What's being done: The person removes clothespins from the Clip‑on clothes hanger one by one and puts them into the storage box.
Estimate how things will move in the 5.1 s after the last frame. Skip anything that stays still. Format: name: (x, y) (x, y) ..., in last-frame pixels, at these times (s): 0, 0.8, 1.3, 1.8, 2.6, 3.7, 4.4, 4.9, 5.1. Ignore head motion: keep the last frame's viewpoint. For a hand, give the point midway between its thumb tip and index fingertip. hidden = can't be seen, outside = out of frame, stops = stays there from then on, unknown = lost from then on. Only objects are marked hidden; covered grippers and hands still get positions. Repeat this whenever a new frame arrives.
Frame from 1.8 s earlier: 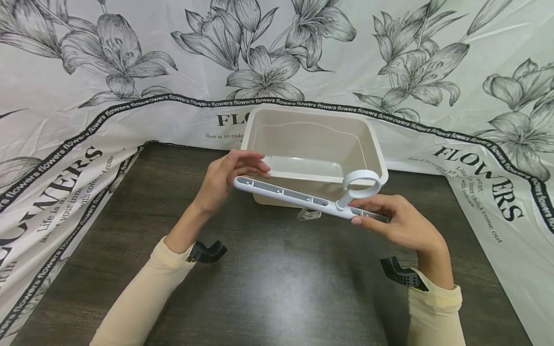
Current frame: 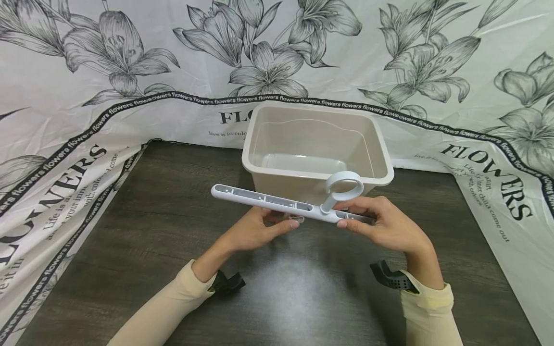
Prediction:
small pale plastic clothespin: (294, 218) (290, 216) (284, 215) (283, 214) hidden (280, 217) (278, 209) (276, 204) (275, 202)
left hand: (298, 220) (292, 218) (289, 213) (288, 214) (284, 210) (280, 210) (280, 206) stops

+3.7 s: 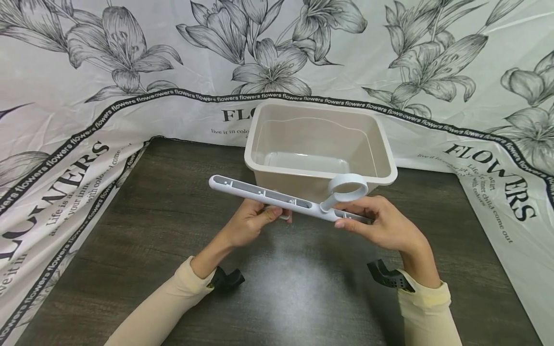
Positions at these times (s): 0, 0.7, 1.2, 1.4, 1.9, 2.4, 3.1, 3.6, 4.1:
white clip-on clothes hanger: (321, 210) (328, 207) (332, 206) (332, 206) (343, 198) (351, 197) (359, 198) (357, 199) (353, 203)
small pale plastic clothespin: (282, 215) (281, 208) (279, 203) (278, 201) (269, 192) (261, 183) (245, 153) (256, 137) (267, 126)
left hand: (283, 208) (282, 204) (283, 204) (283, 204) (277, 198) (265, 189) (248, 156) (258, 141) (271, 132)
right hand: (335, 219) (342, 215) (345, 215) (345, 215) (354, 209) (363, 208) (371, 208) (369, 210) (367, 213)

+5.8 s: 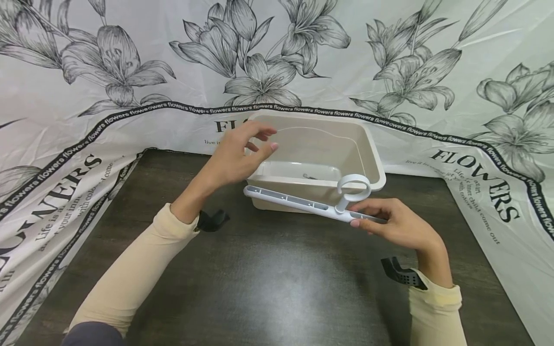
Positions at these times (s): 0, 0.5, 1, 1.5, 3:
white clip-on clothes hanger: (337, 213) (336, 213) (332, 220) (321, 230) (294, 262)
left hand: (275, 140) (282, 168) (284, 210) (270, 232) (249, 260)
right hand: (351, 220) (350, 221) (346, 226) (337, 236) (323, 269)

